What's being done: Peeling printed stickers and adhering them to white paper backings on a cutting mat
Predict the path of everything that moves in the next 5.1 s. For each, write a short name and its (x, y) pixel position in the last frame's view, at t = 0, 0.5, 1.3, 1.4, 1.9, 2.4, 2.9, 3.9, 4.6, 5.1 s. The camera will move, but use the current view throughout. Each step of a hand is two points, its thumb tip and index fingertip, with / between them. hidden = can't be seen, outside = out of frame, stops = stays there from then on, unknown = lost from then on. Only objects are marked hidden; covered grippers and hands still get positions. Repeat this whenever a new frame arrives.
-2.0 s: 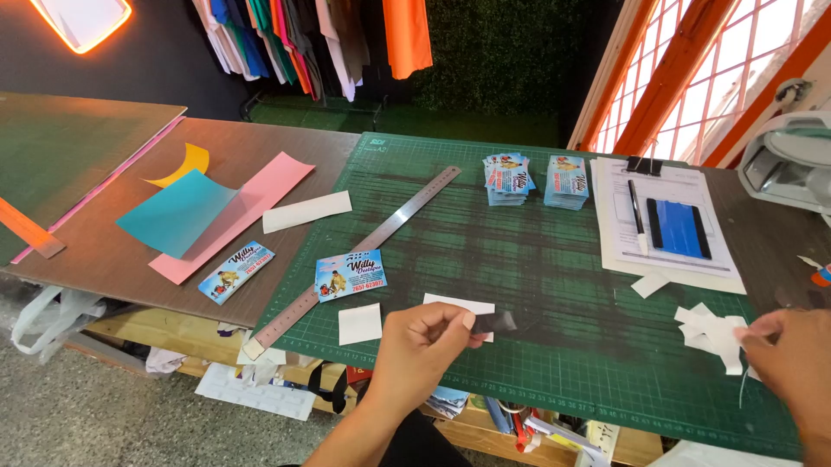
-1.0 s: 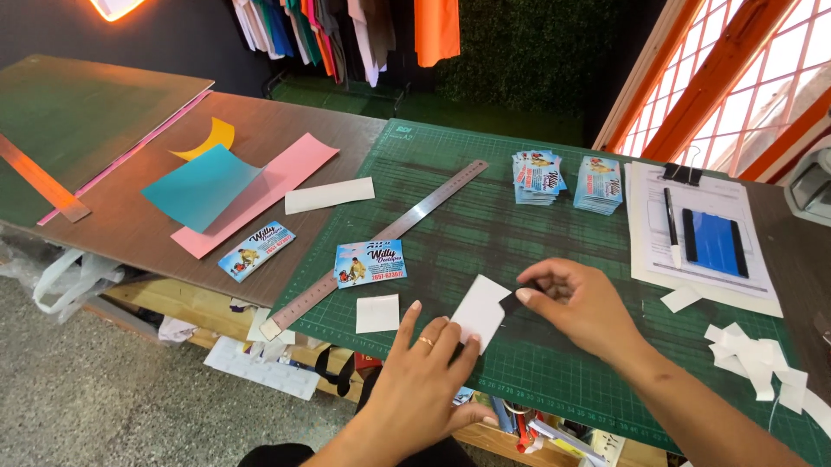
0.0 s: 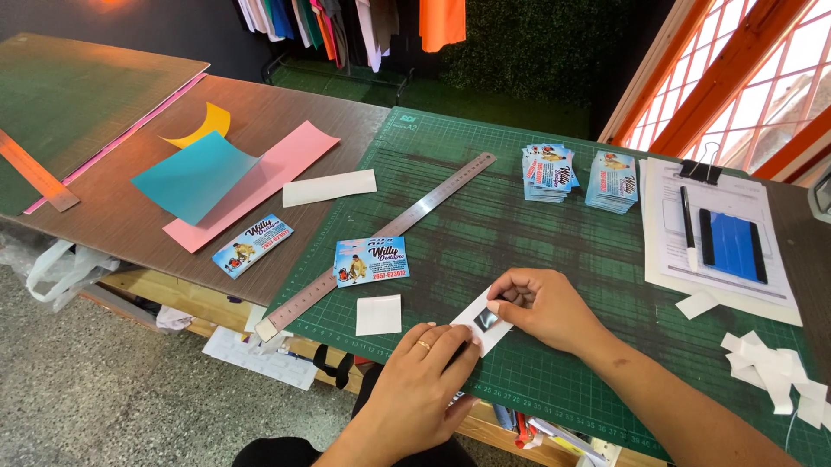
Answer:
printed card with white back: (480, 323) (483, 322) (483, 322) (482, 322) (482, 317) (487, 320) (482, 321) (576, 210) (608, 182) (608, 182)
white-lined adhesive piece: (379, 315) (379, 315) (379, 315) (379, 315) (379, 315) (379, 315) (379, 315) (379, 315) (377, 313) (396, 347)
left hand: (474, 401)/(478, 348) (467, 396)/(477, 349) (468, 396)/(476, 350) (468, 396)/(475, 351) (469, 396)/(473, 357) (473, 399)/(478, 350) (470, 401)/(476, 352) (435, 380)/(416, 341) (401, 369)/(392, 349) (389, 364)/(392, 359)
right hand: (489, 305)/(488, 305) (491, 306)/(490, 305) (491, 309)/(489, 307) (493, 310)/(491, 309) (494, 312)/(490, 282) (514, 361)/(489, 299) (504, 354)/(500, 289) (617, 205)/(616, 194) (600, 174)/(617, 170) (453, 370)/(443, 332)

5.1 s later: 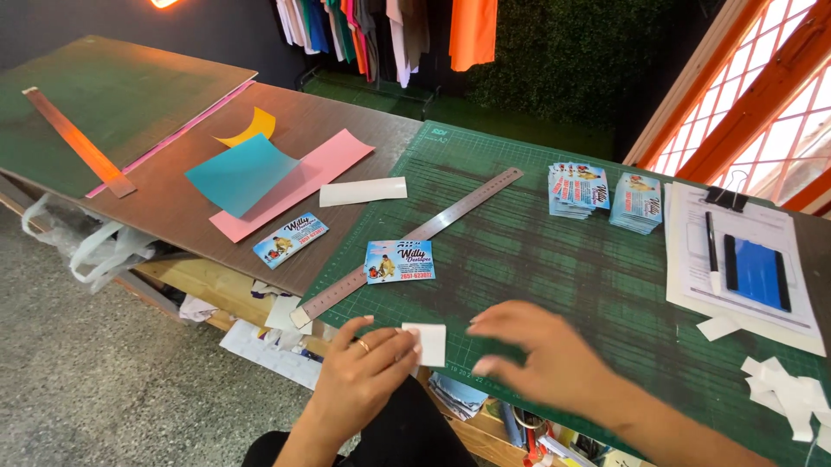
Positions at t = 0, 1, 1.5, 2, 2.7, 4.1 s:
black adhesive strip with white liner: (436, 345) (490, 312) (483, 343) (491, 355) (494, 372) (548, 330)
white-lined adhesive piece: (421, 344) (406, 309) (403, 321) stops
left hand: (414, 358)/(418, 354) (444, 330)/(443, 310) (485, 339)/(496, 326) (489, 344)/(508, 336) (489, 341)/(494, 356) (403, 289)/(386, 280)
right hand: (475, 368)/(466, 333) (498, 338)/(498, 329) (499, 343)/(496, 327) (500, 328)/(492, 328) (505, 345)/(503, 355) (572, 338)/(573, 333)

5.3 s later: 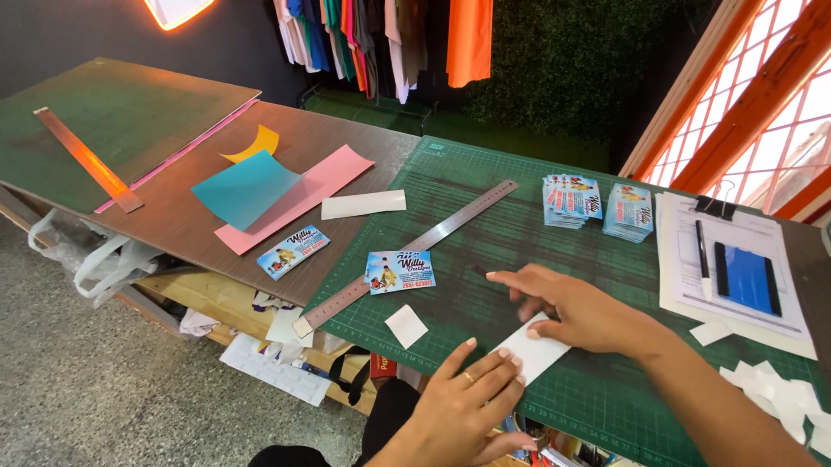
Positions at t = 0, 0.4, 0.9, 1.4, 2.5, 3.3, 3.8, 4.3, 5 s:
printed card with white back: (532, 348) (521, 337) (521, 343) (521, 342) (523, 343) (525, 344) (537, 329) (596, 185) (577, 193)
black adhesive strip with white liner: (486, 272) (527, 337) (523, 345) (523, 345) (522, 345) (523, 347) hidden hidden hidden
left hand: (538, 445)/(523, 381) (524, 408)/(522, 373) (509, 404)/(518, 373) (512, 402)/(520, 372) (510, 406)/(519, 374) (504, 413)/(516, 371) (507, 346)/(492, 311) (416, 320)/(450, 281) (397, 273)/(404, 261)
right hand: (529, 329)/(489, 278) (537, 320)/(537, 320) (528, 327)/(528, 328) (526, 328)/(526, 330) (528, 330)/(552, 300) (527, 408)/(531, 334) (550, 342)/(564, 340) (595, 185)/(617, 162) (487, 213)/(490, 202)

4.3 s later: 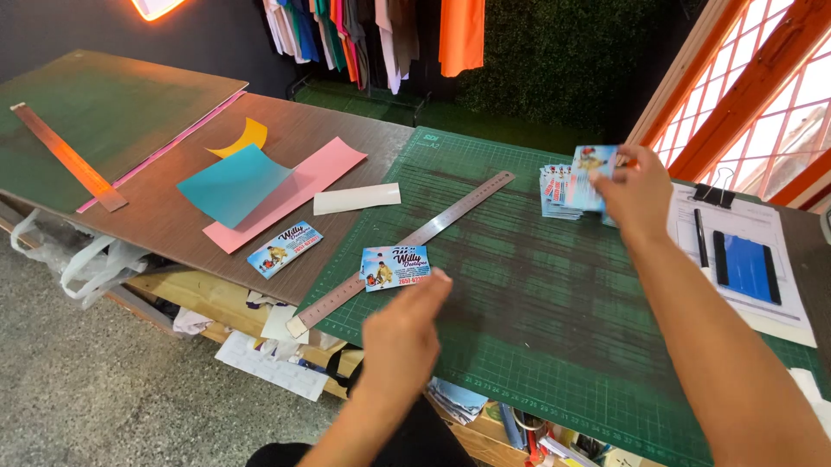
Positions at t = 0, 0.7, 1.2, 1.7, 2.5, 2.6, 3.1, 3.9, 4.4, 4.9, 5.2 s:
printed card with white back: (595, 178) (578, 187) stops
printed card with white back: hidden hidden hidden (443, 245) (581, 361) (576, 361) (602, 374) stops
printed card with white back: hidden hidden hidden (447, 257) (480, 331) stops
black adhesive strip with white liner: hidden hidden hidden hidden hidden hidden (456, 333) (487, 351) (476, 364) (488, 379) (492, 383)
white-lined adhesive piece: (401, 321) (401, 321) (401, 321) (401, 321) (401, 321) (401, 319) (448, 329) hidden hidden hidden hidden
left hand: (413, 320)/(447, 279) (393, 271)/(399, 259) (389, 269)/(392, 263) (440, 265)/(440, 251) (424, 352)/(423, 328) (411, 326)/(376, 296) (444, 346)/(448, 322) (421, 334)/(440, 324) (484, 371)/(488, 364) (491, 384)/(493, 376) (494, 390)/(492, 381)
right hand: (593, 178)/(615, 155) (484, 208)/(487, 197) (447, 261)/(443, 239) (451, 257)/(456, 242) (588, 358)/(574, 337) (584, 361)/(580, 322) (462, 342)/(456, 322) (513, 347)/(520, 322) (492, 362)/(476, 359) (499, 375)/(489, 373) (499, 377)/(505, 365)

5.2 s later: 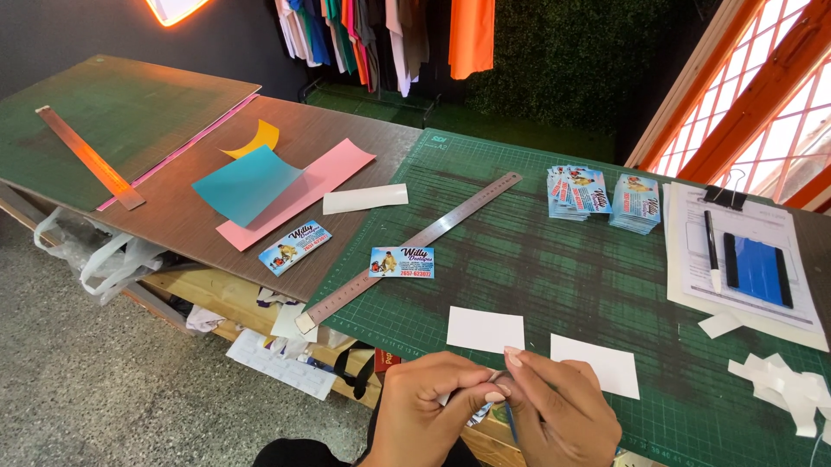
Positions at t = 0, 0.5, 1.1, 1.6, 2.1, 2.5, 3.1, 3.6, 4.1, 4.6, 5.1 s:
black adhesive strip with white liner: (497, 381) (499, 385) (502, 386) (507, 387) (510, 390) (506, 390) (504, 394) (503, 402) (544, 371) (596, 369) (590, 364)
left hand: (499, 388)/(497, 379) (508, 392)/(503, 384) (512, 395)/(510, 390) (516, 399)/(517, 396) (510, 402)/(499, 396) (510, 393)/(492, 404) (507, 399)/(494, 400) (501, 386)/(497, 403) (529, 370)/(514, 366) (600, 397)/(565, 364) (558, 373)/(564, 381)
right hand: (504, 375)/(511, 363) (514, 401)/(507, 381) (519, 378)/(508, 377) (525, 399)/(514, 391) (525, 399)/(543, 444) (525, 398)/(535, 438) (516, 395)/(531, 429) (528, 420)/(544, 440) outside (611, 368)/(618, 366) (598, 355)/(617, 370)

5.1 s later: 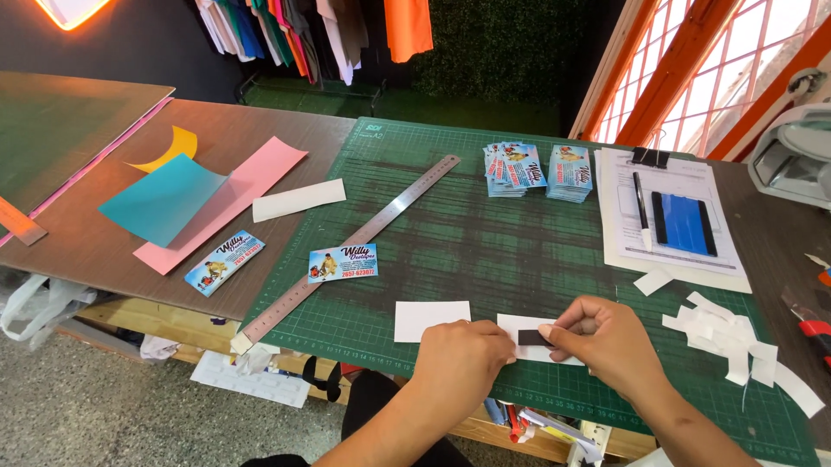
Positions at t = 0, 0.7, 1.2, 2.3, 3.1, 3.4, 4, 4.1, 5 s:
printed card with white back: (538, 339) (541, 341) (537, 339) (544, 342) (600, 309) (574, 237) (562, 178) (560, 171) (560, 171)
white-lined adhesive piece: hidden hidden hidden hidden hidden hidden (373, 264) (384, 269) (401, 275)
left hand: (504, 351)/(510, 358) (507, 352)/(517, 347) (506, 345)/(511, 346) (500, 353)/(509, 350) (383, 312)/(391, 256) (351, 276)/(351, 243) (375, 275)/(349, 228) (382, 277)/(350, 227) (404, 293)/(368, 232)
right hand: (540, 327)/(558, 339) (536, 330)/(554, 338) (534, 332)/(551, 337) (533, 416)/(563, 332) (635, 302)/(658, 295) (604, 233)/(606, 223) (524, 171)/(535, 157) (515, 161)/(517, 148) (405, 271)/(401, 279)

